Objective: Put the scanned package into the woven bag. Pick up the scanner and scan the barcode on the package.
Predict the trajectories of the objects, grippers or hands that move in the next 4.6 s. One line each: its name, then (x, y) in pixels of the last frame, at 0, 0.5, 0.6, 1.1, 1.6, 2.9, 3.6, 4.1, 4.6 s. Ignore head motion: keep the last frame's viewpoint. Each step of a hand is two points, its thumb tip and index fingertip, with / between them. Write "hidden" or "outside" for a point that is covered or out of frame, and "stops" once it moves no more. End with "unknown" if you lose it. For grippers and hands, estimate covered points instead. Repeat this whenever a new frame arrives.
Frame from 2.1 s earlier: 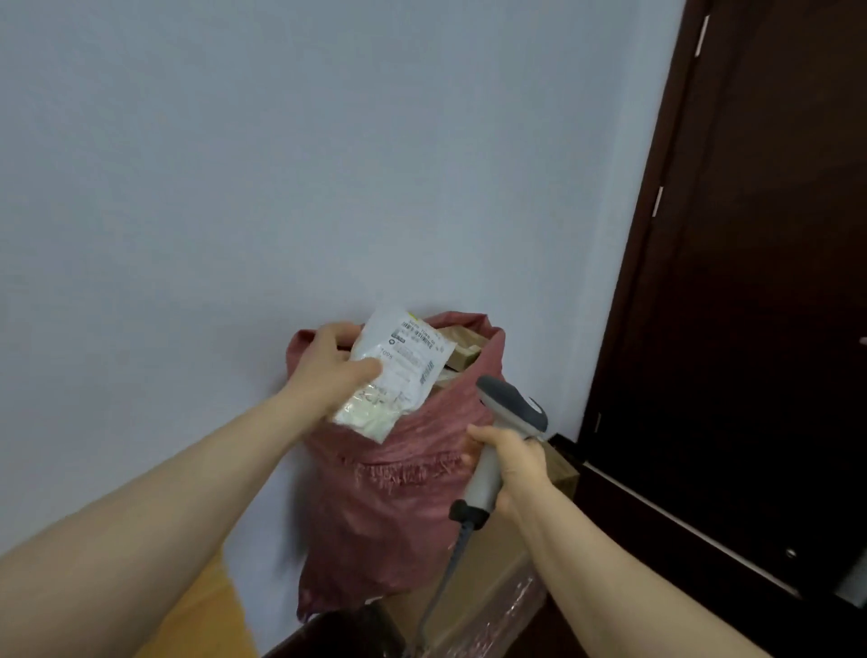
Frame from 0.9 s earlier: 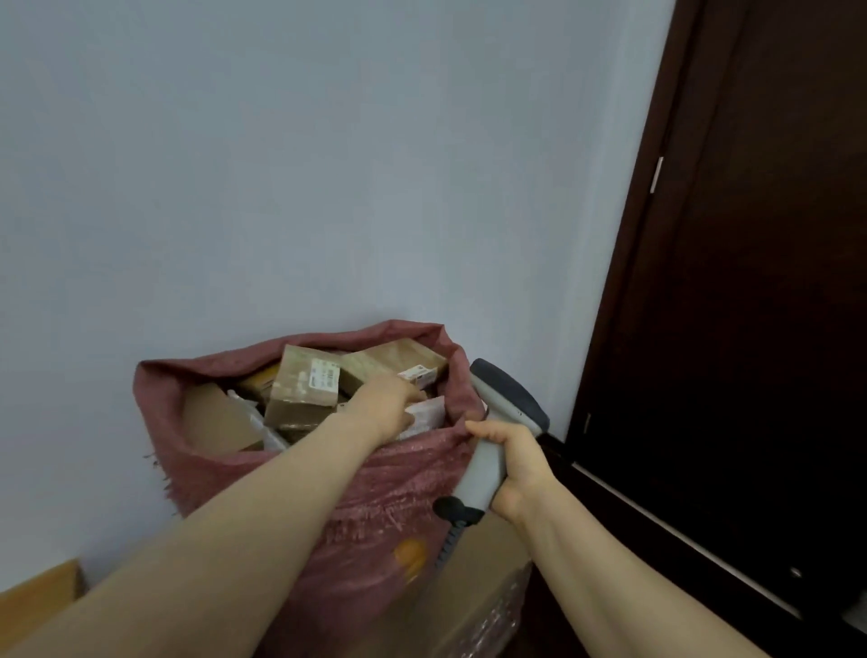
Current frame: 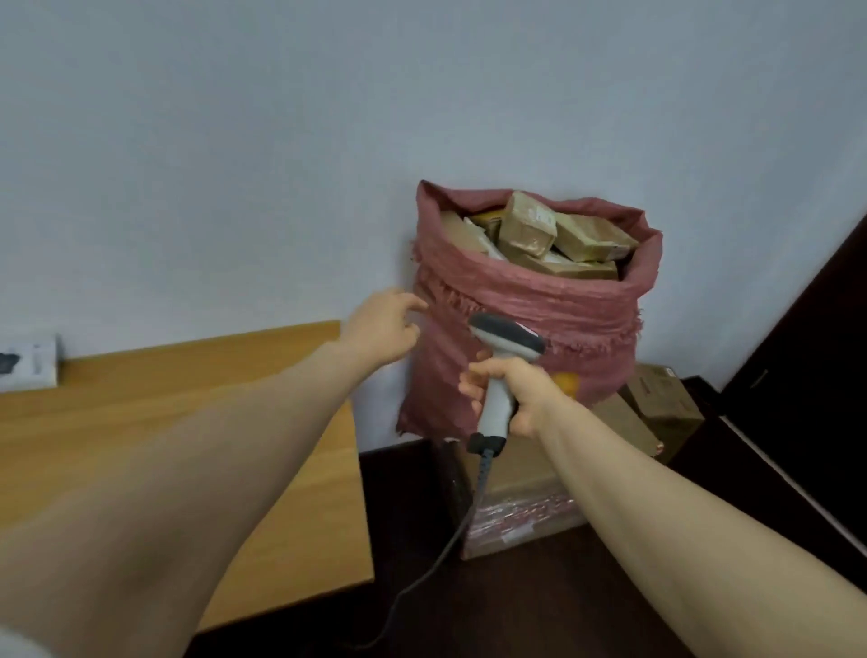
gray handheld barcode scanner: (501, 376) (109, 464) (64, 458) outside outside outside outside outside (27, 438)
white pouch with dark picture and blue label: (22, 362) (22, 362) (22, 362) (22, 362) (22, 362) outside outside outside outside
left hand: (410, 322)/(422, 304) outside outside outside outside outside outside outside outside
right hand: (470, 374)/(472, 370) (58, 467)/(63, 466) (16, 461)/(17, 463) outside outside outside outside outside outside/(5, 435)

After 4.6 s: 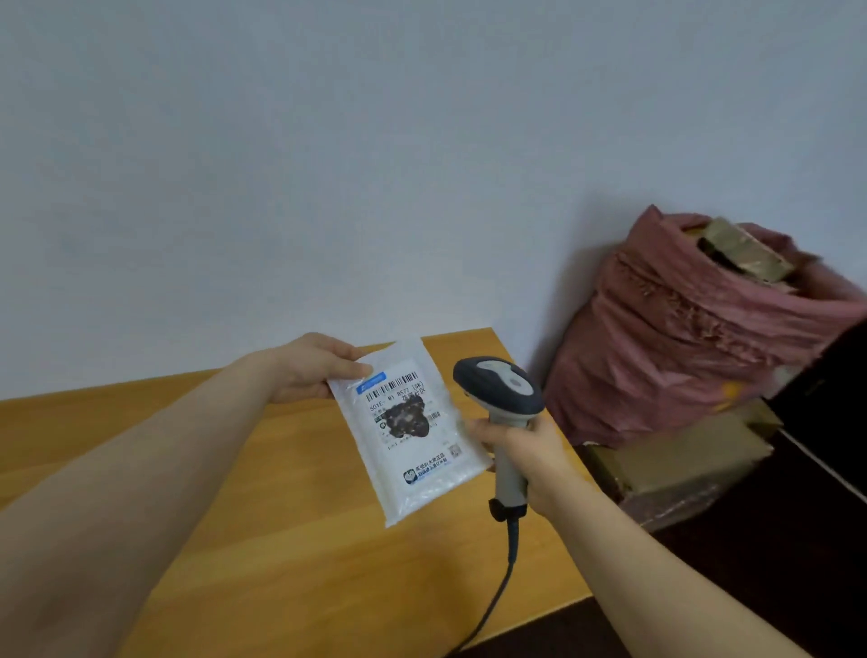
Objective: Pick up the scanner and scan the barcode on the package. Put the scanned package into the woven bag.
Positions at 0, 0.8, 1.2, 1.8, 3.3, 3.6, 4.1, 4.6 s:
gray handheld barcode scanner: (505, 423) outside outside outside outside outside outside outside
white pouch with dark picture and blue label: (406, 427) outside outside outside hidden hidden hidden hidden
red woven bag: (698, 332) (698, 332) (722, 341) (747, 332) (688, 319) (720, 326) (677, 330) (681, 326)
left hand: (367, 375)/(371, 370) (841, 271)/(850, 253) (859, 234)/(866, 215) (865, 261)/(845, 227) (701, 175)/(668, 176) (855, 291)/(855, 240) (767, 228)/(753, 222) (831, 291)/(836, 289)
right hand: (467, 428)/(475, 421) outside outside outside (850, 243)/(843, 237) outside outside outside

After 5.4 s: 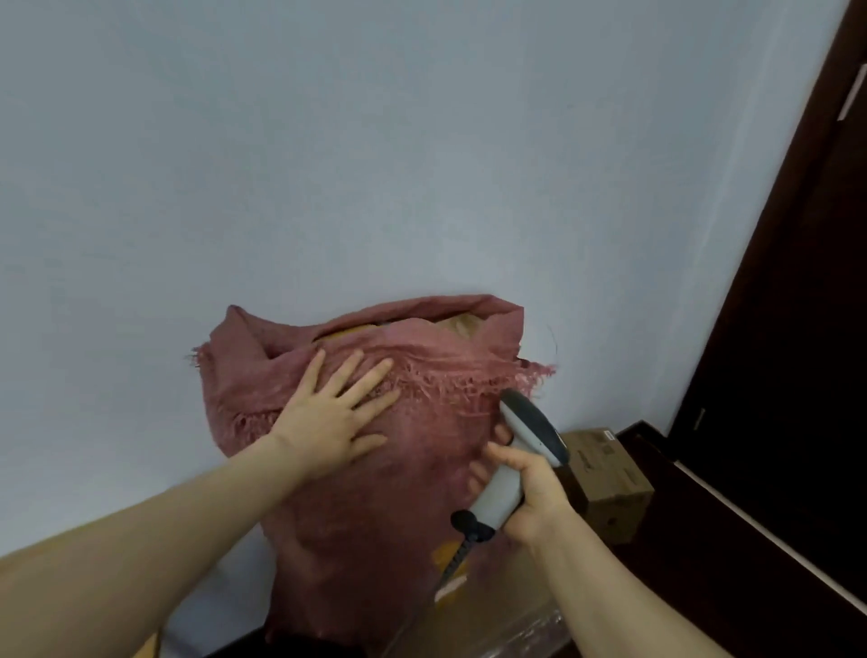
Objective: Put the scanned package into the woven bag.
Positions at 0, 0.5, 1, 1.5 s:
gray handheld barcode scanner: (513, 463) (504, 508) outside outside
red woven bag: (379, 461) (381, 480) (442, 400) (442, 400)
left hand: (385, 448)/(383, 412) (365, 502)/(387, 447) outside unknown
right hand: (479, 450)/(483, 430) (467, 498)/(471, 478) outside unknown

